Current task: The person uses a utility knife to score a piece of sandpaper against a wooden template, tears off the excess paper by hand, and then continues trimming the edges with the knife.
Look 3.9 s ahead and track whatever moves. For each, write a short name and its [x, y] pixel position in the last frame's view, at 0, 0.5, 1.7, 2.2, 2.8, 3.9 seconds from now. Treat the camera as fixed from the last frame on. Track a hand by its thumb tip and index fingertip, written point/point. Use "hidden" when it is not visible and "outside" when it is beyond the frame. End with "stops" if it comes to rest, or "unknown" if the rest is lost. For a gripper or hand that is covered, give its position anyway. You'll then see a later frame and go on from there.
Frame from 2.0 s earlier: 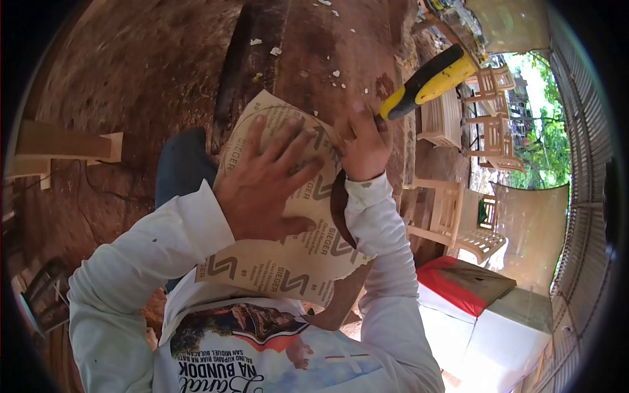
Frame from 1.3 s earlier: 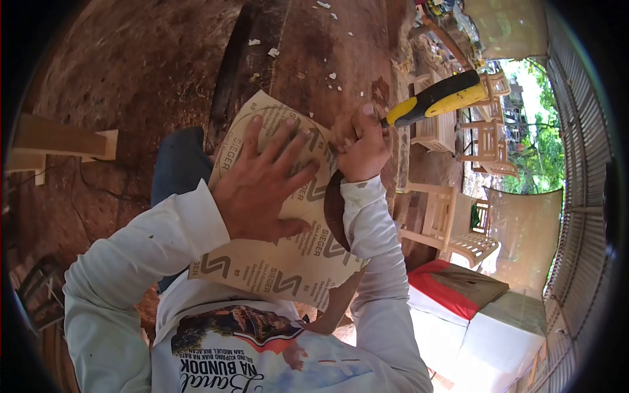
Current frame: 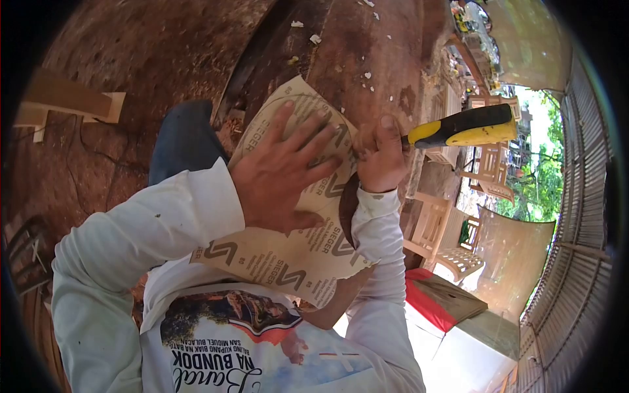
yellow and black handled cutting tool: [434, 134] [433, 135] [440, 144] [444, 137] [440, 137] [435, 147]
right hand: [386, 117]/[377, 141] [387, 116]/[381, 141] [397, 130]/[387, 153] [399, 121]/[391, 146] [398, 124]/[384, 150] [393, 136]/[378, 159]

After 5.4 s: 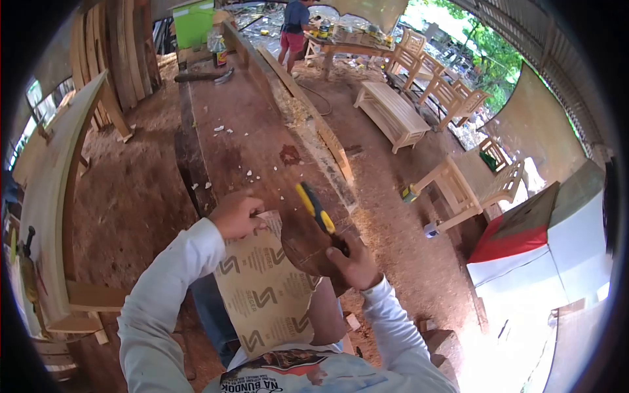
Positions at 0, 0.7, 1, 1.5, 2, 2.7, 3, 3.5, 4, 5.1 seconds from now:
yellow and black handled cutting tool: [323, 219] [390, 189] [254, 290] [233, 283] [232, 285] [234, 284] [233, 284] [223, 225] [312, 179] [234, 247]
large printed sandpaper sheet: [265, 290] [277, 245] [276, 251] [274, 247] [271, 248] [265, 249] [267, 246] [260, 253] [262, 258] [269, 249]
triangular sandpaper scrap: hidden hidden hidden [220, 236] [199, 245] [178, 249] [204, 178] stops
left hand: [262, 226]/[256, 211] [217, 242]/[211, 236] [226, 246]/[223, 240] [223, 241]/[220, 241] [207, 260]/[211, 260] [178, 257]/[181, 253] [187, 186]/[181, 183] [212, 283]/[214, 277] [221, 283]/[214, 259] [213, 275]/[221, 273]
right hand: [332, 250]/[335, 231] [356, 233]/[357, 231] [287, 284]/[272, 275] [265, 280]/[240, 256] [266, 279]/[237, 257] [267, 277]/[238, 256] [263, 279]/[239, 257] [258, 242]/[247, 229] [289, 210]/[284, 216] [245, 266]/[261, 241]

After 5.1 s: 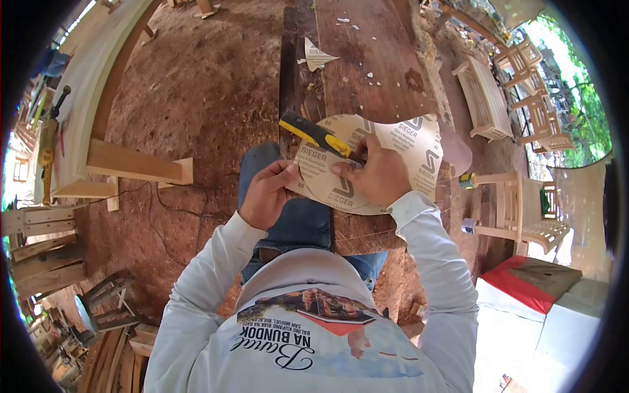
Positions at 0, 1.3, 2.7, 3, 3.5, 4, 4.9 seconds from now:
yellow and black handled cutting tool: [329, 142] [330, 141] [328, 143] [329, 144] [359, 115] [472, 151] [481, 130]
triangular sandpaper scrap: hidden [295, 189] [231, 104] [314, 54] stops
left hand: [290, 165]/[299, 167] [284, 152]/[295, 159] [253, 113]/[252, 135] [309, 54]/[292, 47] [318, 158]/[317, 139] [349, 223]/[360, 213] [370, 220]/[383, 178]
right hand: [336, 169]/[362, 150] [336, 169]/[363, 149] [336, 168]/[363, 151] [338, 168]/[363, 152] [365, 142]/[376, 143] [456, 149]/[433, 156] [455, 136]/[434, 146]

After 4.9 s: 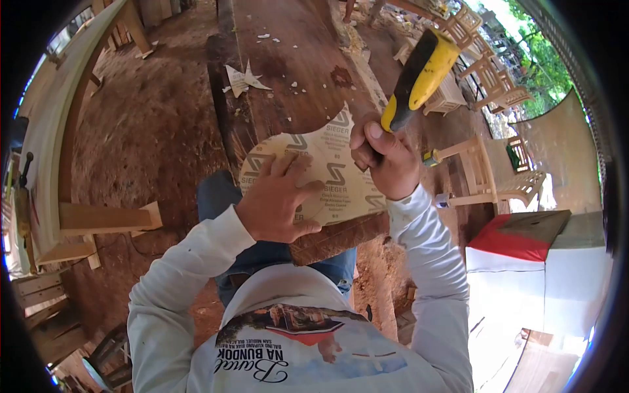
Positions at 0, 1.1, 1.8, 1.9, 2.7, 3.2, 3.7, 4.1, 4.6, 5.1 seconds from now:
yellow and black handled cutting tool: [399, 110] [359, 95] [417, 163] [420, 171] [409, 140] [407, 133] [413, 169] [415, 189] [412, 187] [411, 179]
large printed sandpaper sheet: [313, 174] [313, 172] [313, 163] [311, 161] [310, 164] [297, 169] [295, 172] stops
left hand: [317, 227]/[320, 183] [311, 196]/[297, 151] [299, 189]/[284, 157] [311, 214]/[308, 181] [281, 238]/[306, 224] [326, 244]/[337, 221] [337, 237]/[342, 209] [337, 238]/[342, 207] [336, 239]/[339, 208] [324, 230]/[330, 202]
right hand: [371, 124]/[354, 140] [323, 107]/[308, 120] [372, 165]/[368, 177] [378, 170]/[374, 183] [384, 142]/[377, 158] [375, 139]/[373, 156] [377, 170]/[372, 182] [372, 179]/[366, 188] [370, 180]/[364, 188] [369, 172]/[364, 185]

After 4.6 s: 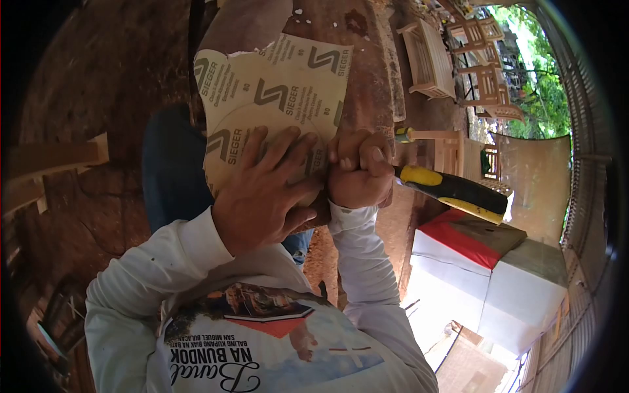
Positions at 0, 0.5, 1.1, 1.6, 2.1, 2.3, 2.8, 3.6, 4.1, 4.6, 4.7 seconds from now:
yellow and black handled cutting tool: [425, 180] [427, 170] [416, 107] [408, 101] [411, 102] [409, 108] [407, 106] [420, 129] [416, 118] [415, 124] [417, 132]
left hand: [309, 215]/[321, 177] [295, 201]/[312, 167] [301, 192]/[325, 138] [301, 190]/[321, 138] [299, 184]/[320, 136] stops
right hand: [375, 154]/[362, 160] [376, 143]/[363, 157] [374, 111]/[365, 135] [356, 106]/[348, 135] [339, 128]/[338, 126] [342, 126]/[344, 126] [345, 119]/[339, 133] [371, 131]/[362, 152] [360, 119]/[353, 142] [350, 130]/[346, 131] [357, 135]/[351, 138]

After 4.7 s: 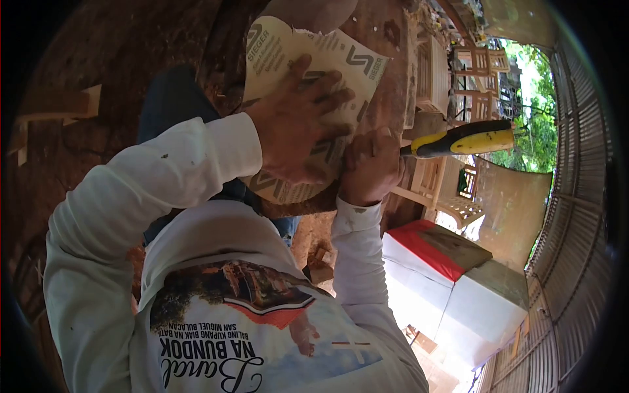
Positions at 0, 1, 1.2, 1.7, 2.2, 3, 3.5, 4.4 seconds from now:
yellow and black handled cutting tool: [432, 145] [440, 151] [434, 153] [431, 176] [421, 220] [444, 220] [449, 215] [438, 193]
large printed sandpaper sheet: [305, 106] [303, 107] [304, 106] [303, 107] [299, 108] [318, 102] [313, 103] [304, 108]
left hand: [319, 171]/[347, 126] [319, 169]/[346, 125] [319, 170]/[346, 125] [326, 170]/[348, 122] [318, 171]/[345, 123] [255, 166]/[296, 154] [314, 195]/[340, 156] [307, 181]/[342, 169]
right hand: [380, 136]/[373, 136] [395, 135]/[384, 157] [389, 137]/[378, 161] [374, 153]/[360, 162] [388, 181]/[371, 191] [425, 196]/[405, 205] [427, 192]/[405, 198] [411, 161]/[388, 175]

